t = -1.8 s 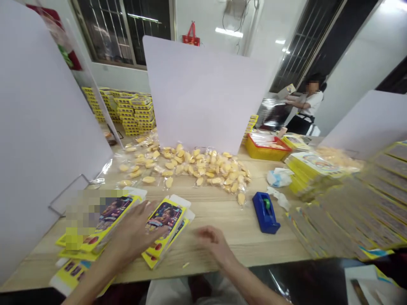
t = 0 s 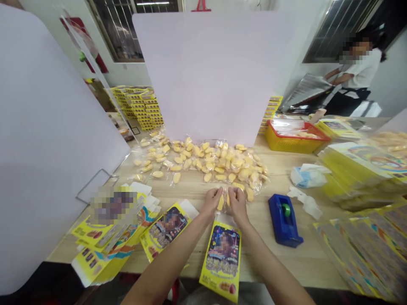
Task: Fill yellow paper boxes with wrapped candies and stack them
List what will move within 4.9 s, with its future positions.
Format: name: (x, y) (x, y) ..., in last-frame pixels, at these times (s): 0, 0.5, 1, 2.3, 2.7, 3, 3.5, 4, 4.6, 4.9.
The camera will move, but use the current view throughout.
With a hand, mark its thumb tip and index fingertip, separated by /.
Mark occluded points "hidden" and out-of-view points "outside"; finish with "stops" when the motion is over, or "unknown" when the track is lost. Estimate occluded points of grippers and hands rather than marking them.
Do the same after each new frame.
yellow printed paper box: (223, 257) (223, 257) (223, 257) (223, 257) (223, 257) (223, 257) (223, 257) (223, 257) (226, 262) (226, 279)
wrapped yellow candy: (228, 200) (237, 203) (232, 229) hidden hidden hidden hidden hidden hidden hidden
wrapped yellow candy: (221, 202) (212, 192) (220, 226) hidden hidden hidden hidden hidden hidden hidden
wrapped yellow candy: hidden (224, 197) (224, 197) (232, 198) (232, 201) (232, 203) (224, 205) (223, 225) hidden hidden
wrapped yellow candy: hidden hidden hidden (251, 189) (237, 203) (235, 204) (237, 207) (231, 226) hidden hidden
left hand: (223, 187)/(221, 197) (211, 187)/(213, 188) (216, 220)/(220, 220) (235, 200)/(227, 199) unknown
right hand: (230, 188)/(230, 193) (242, 196)/(241, 198) (236, 218)/(237, 220) (247, 190)/(254, 189) (237, 194)/(238, 198) (237, 191)/(239, 199) (244, 199)/(245, 204) (236, 222)/(235, 225) (235, 237)/(233, 224) (234, 248)/(230, 239)

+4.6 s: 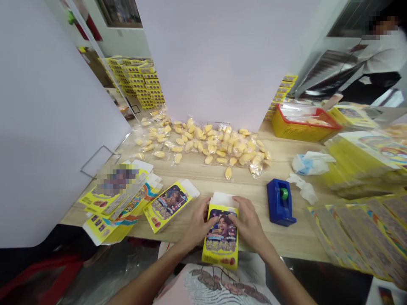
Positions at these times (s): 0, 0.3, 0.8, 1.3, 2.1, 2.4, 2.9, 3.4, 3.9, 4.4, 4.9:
yellow printed paper box: (221, 233) (220, 245) (217, 248) (218, 252) (216, 248) (216, 248) (218, 250) (217, 251) (218, 251) (221, 243) (220, 238)
left hand: (219, 218)/(216, 199) (220, 232)/(217, 209) (215, 237)/(213, 220) (212, 223)/(212, 215) (213, 225)/(211, 215) (212, 224)/(208, 214) (209, 221)/(210, 225) (213, 223)/(213, 221) (213, 225)/(215, 225) (224, 222)/(220, 210) (230, 218)/(227, 210)
right hand: (231, 213)/(230, 202) (230, 222)/(226, 215) (232, 224)/(235, 213) (232, 224)/(234, 216) (225, 227)/(227, 218) (230, 223)/(230, 216) (233, 226)/(233, 218) (228, 227)/(226, 226) (231, 227)/(229, 228) (281, 222)/(283, 215) (291, 211)/(289, 212)

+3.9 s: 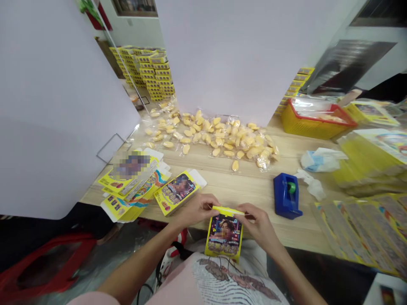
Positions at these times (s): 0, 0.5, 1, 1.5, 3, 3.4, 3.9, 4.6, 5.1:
yellow printed paper box: (225, 234) (227, 227) (226, 222) (228, 218) hidden hidden hidden hidden hidden
yellow printed paper box: (177, 191) (177, 191) (177, 191) (177, 191) (177, 191) (177, 191) (177, 191) (182, 192) (215, 208)
left hand: (220, 211)/(222, 211) (231, 208)/(227, 198) (237, 205)/(234, 198) (242, 206)/(241, 197) unknown
right hand: (238, 214)/(236, 215) (288, 212)/(289, 207) (298, 203)/(296, 204) (290, 215)/(286, 219) unknown

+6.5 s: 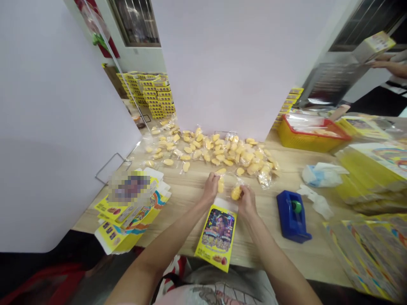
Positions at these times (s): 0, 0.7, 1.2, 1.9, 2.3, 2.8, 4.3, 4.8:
yellow printed paper box: (218, 235) (218, 235) (218, 235) (218, 235) (218, 235) (218, 235) (234, 267) (233, 270)
wrapped yellow candy: (236, 193) (220, 213) hidden hidden hidden hidden hidden hidden
wrapped yellow candy: (221, 186) (213, 212) hidden hidden hidden hidden hidden hidden
wrapped yellow candy: (240, 171) (240, 171) (240, 171) (229, 183) (229, 195) (238, 195) hidden hidden
wrapped yellow candy: (221, 171) (221, 171) (221, 171) (220, 171) (227, 194) (222, 194) hidden hidden
left hand: (220, 176)/(218, 182) (209, 210)/(214, 205) (221, 205)/(219, 207) (222, 168)/(220, 165) (226, 173)/(222, 184) (224, 180)/(223, 187) (225, 243)/(225, 230) (225, 238)/(225, 226)
right hand: (240, 184)/(241, 189) (226, 208)/(227, 211) (238, 199)/(233, 201) (228, 173)/(228, 175) (231, 179)/(231, 186) (242, 184)/(242, 187) (243, 241)/(243, 232) (242, 240)/(240, 234)

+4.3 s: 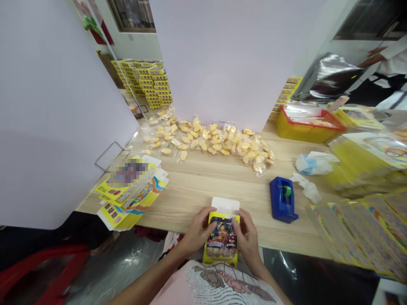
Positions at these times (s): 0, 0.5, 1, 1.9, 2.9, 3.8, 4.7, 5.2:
yellow printed paper box: (222, 236) (221, 238) (221, 237) (232, 235) (231, 221) (229, 224) hidden hidden
left hand: (217, 221)/(218, 211) (217, 217)/(218, 207) (219, 211)/(219, 211) (225, 214)/(226, 209) (243, 207)/(242, 203) (236, 200)/(236, 194) unknown
right hand: (234, 220)/(235, 213) (233, 219)/(232, 214) (232, 212)/(233, 216) (295, 206)/(293, 208) (274, 218)/(272, 224) (251, 205)/(239, 207) unknown

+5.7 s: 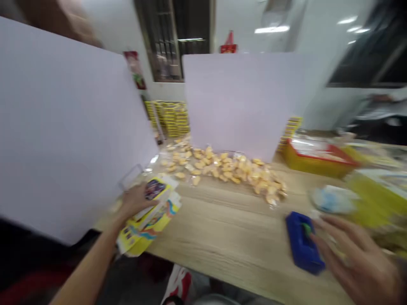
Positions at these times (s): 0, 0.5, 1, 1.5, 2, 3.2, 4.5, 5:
yellow printed paper box: (150, 191) (222, 224) (225, 244) (225, 253) stops
wrapped yellow candy: hidden hidden (267, 195) (239, 198) (231, 199) (229, 202) (220, 230) hidden
wrapped yellow candy: hidden hidden hidden hidden (252, 195) (246, 211) (225, 231) hidden
left hand: (160, 200)/(150, 190) (229, 246)/(213, 214) (222, 264)/(222, 229) (219, 211)/(218, 207) (231, 204)/(230, 197) (228, 195)/(227, 201) (218, 225)/(219, 224) (232, 213)/(231, 214)
right hand: (313, 243)/(307, 220) (238, 226)/(244, 225) (257, 206)/(258, 198) (248, 209)/(239, 202) (246, 196)/(254, 196) (252, 205)/(249, 212) (231, 228)/(232, 232) (244, 214)/(243, 211)

